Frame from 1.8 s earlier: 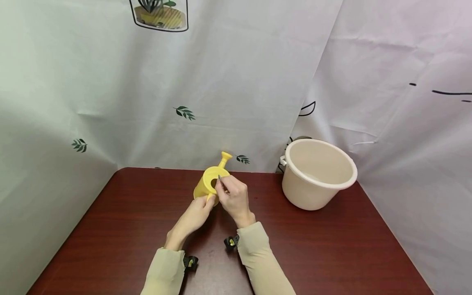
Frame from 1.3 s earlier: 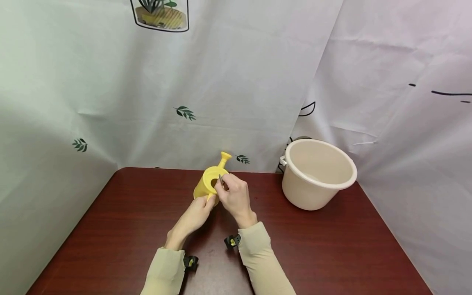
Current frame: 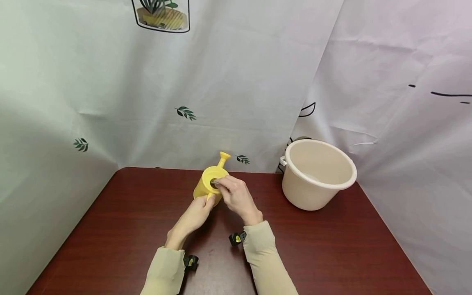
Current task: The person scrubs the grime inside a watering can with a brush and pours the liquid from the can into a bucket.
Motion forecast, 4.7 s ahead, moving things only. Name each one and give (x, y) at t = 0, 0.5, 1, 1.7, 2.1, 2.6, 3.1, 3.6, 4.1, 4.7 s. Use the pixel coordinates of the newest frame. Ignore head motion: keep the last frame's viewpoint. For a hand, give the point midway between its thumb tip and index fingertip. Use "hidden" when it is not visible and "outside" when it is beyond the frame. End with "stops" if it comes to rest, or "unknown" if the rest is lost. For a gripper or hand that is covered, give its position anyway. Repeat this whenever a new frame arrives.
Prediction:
right hand: (210, 186) (213, 183) (212, 183) (215, 182) (216, 182) (217, 181) (221, 179) stops

